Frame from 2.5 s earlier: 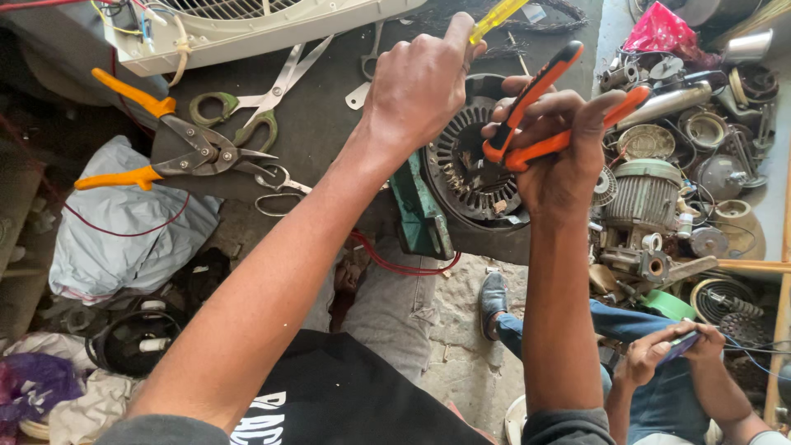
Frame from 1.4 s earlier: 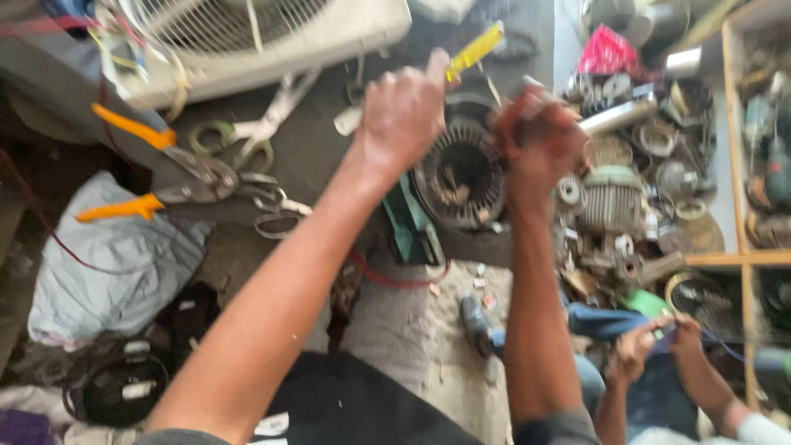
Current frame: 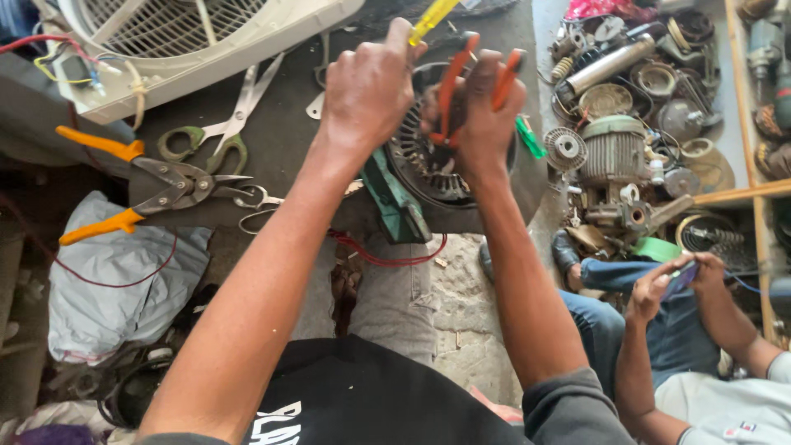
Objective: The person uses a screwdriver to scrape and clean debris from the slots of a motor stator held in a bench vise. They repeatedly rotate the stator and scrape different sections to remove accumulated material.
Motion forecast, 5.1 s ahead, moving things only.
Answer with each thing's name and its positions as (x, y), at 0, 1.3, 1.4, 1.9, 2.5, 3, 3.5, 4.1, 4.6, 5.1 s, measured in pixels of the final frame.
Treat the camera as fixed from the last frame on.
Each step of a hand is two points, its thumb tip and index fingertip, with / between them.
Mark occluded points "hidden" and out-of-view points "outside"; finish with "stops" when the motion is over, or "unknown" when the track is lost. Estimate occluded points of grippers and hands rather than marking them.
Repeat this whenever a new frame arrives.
orange-handled cutting pliers: (472, 105) (548, 163) (537, 161) (520, 92) (527, 102) stops
yellow-handled screwdriver: (418, 33) (403, 28) (402, 25) (405, 34) (487, 127) (476, 215) (478, 211) (483, 173) (516, 174) (487, 189)
motor stator in round housing with green base: (442, 142) (442, 142) (442, 142) (442, 142) (442, 142) (455, 145) (459, 144) (454, 140) stops
left hand: (418, 47)/(400, 43) (419, 29)/(400, 38) (414, 29)/(401, 35) (417, 38)/(396, 44) (457, 127)/(456, 101) (439, 106)/(439, 80) (435, 93)/(435, 85) (431, 87)/(433, 82) stops
right hand: (486, 60)/(452, 86) (655, 138)/(605, 122) (643, 133)/(593, 123) (525, 79)/(518, 73) (487, 135)/(500, 117) (467, 210)/(476, 200) (468, 208)/(478, 199) (465, 175)/(482, 165) (496, 171)/(520, 156) (475, 183)/(496, 175)

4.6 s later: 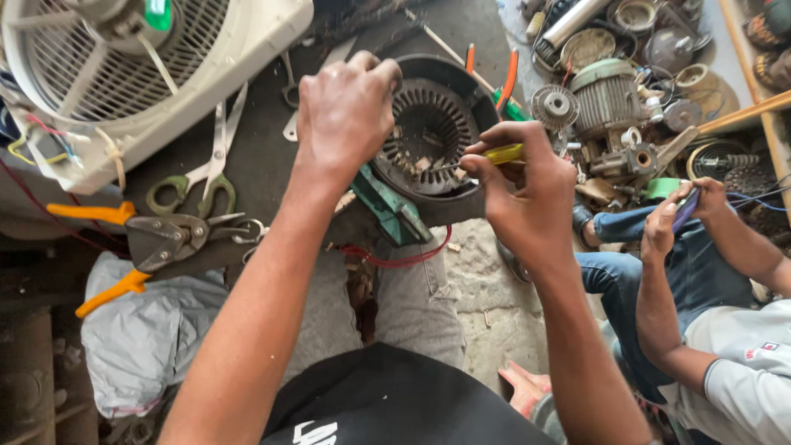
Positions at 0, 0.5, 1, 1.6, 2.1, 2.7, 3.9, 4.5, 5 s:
yellow-handled screwdriver: (484, 157) (462, 177) (442, 180) (465, 133) (444, 169) (406, 167) (429, 151) (438, 156) (428, 168)
left hand: (386, 85)/(389, 78) (385, 86)/(388, 82) (381, 86)/(387, 82) (379, 82)/(385, 74) (376, 84)/(379, 78) (376, 82)/(380, 71) (368, 80)/(371, 72) (371, 80)/(374, 72) (370, 81)/(378, 72)
right hand: (465, 158)/(484, 138) (450, 173)/(467, 161) (429, 179)/(444, 162) (463, 135)/(476, 118) (440, 167)/(455, 148) (400, 172)/(408, 145) (413, 154)/(433, 131) (428, 151)/(453, 134) (416, 166)/(427, 144)

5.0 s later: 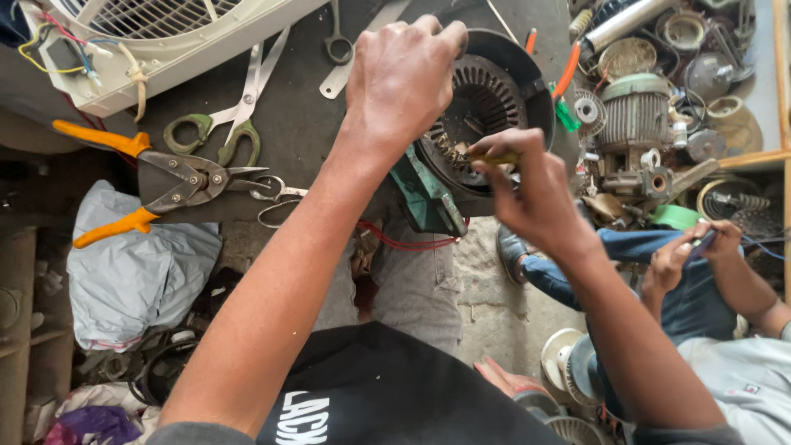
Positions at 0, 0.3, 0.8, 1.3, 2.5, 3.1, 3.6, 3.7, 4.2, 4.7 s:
yellow-handled screwdriver: (487, 158) (464, 151) (453, 157) (499, 146) (491, 147) (486, 150) (453, 153) (460, 164) (472, 135) (499, 167)
right hand: (474, 154)/(494, 133) (476, 170)/(479, 149) (475, 171)/(467, 152) (506, 152)/(527, 132) (501, 151)/(520, 130) (496, 148)/(509, 127) (492, 188)/(464, 156) (482, 172)/(467, 143) (472, 134)/(482, 105) (495, 166)/(521, 152)

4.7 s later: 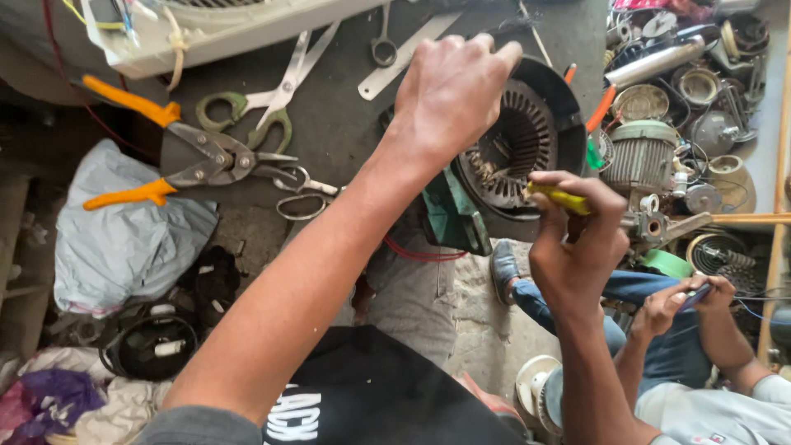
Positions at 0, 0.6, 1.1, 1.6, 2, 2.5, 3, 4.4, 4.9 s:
yellow-handled screwdriver: (541, 193) (528, 184) (524, 177) (525, 172) (520, 175) (515, 178) (502, 184) (531, 191) (540, 170)
left hand: (488, 74)/(498, 64) (486, 77)/(495, 66) (484, 79)/(495, 68) (485, 78)/(494, 65) (487, 76)/(496, 67) (486, 72)/(496, 62) (487, 75)/(498, 65) (513, 79)/(498, 74) (475, 185)/(489, 118)
right hand: (536, 191)/(568, 183) (533, 184)/(562, 171) (527, 181)/(547, 159) (530, 175)/(557, 157) (522, 177)/(545, 155) (515, 181)/(532, 168) (517, 185)/(521, 160) (533, 191)/(563, 182) (540, 170)/(568, 147)

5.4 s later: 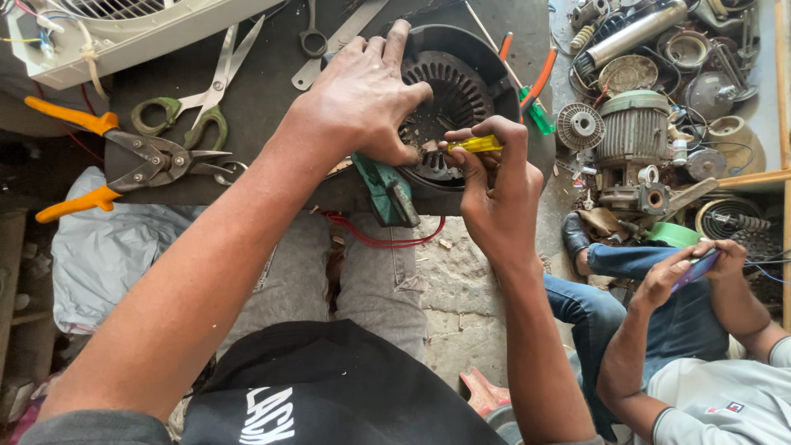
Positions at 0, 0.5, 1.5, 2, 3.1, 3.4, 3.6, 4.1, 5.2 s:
yellow-handled screwdriver: (455, 147) (441, 132) (430, 145) (431, 147) (450, 148) (439, 124) (437, 126) (450, 114) hidden
left hand: (406, 160)/(419, 94) (403, 156)/(416, 97) (407, 76)/(415, 61) (408, 67)/(423, 53) (404, 71)/(416, 55) (404, 72)/(416, 55) (402, 73)/(415, 56) (398, 72)/(415, 49) (403, 67)/(416, 49)
right hand: (462, 149)/(481, 128) (444, 142)/(447, 107) (423, 147)/(422, 103) (439, 147)/(432, 109) (458, 146)/(465, 121) (443, 121)/(435, 80) (442, 125)/(430, 86) (453, 107)/(458, 70) (406, 121)/(407, 111)

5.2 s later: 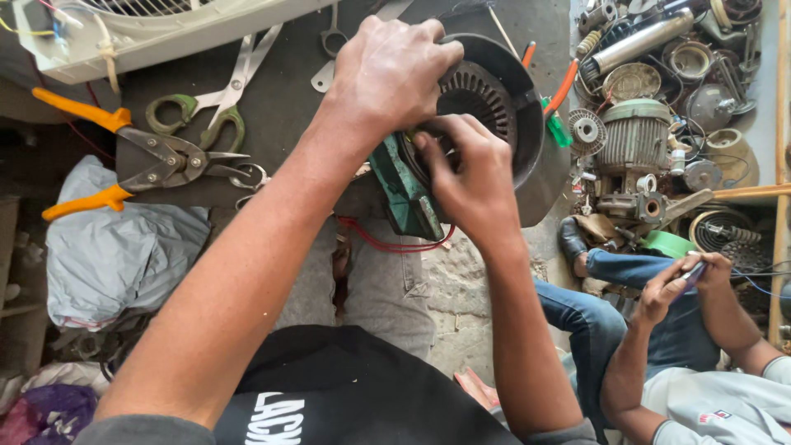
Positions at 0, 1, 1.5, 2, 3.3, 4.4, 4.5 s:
yellow-handled screwdriver: hidden (477, 176) (471, 176) (456, 157) (492, 157) (463, 167) (519, 156)
motor stator in round housing with green base: (462, 119) (458, 131) (458, 132) (458, 130) (459, 136) (463, 125) (461, 135)
right hand: (431, 137)/(432, 127) (483, 178)/(513, 154) (475, 175)/(505, 152) (457, 157)/(463, 128) (507, 153)/(526, 135) (466, 164)/(466, 144) (532, 154)/(556, 124)

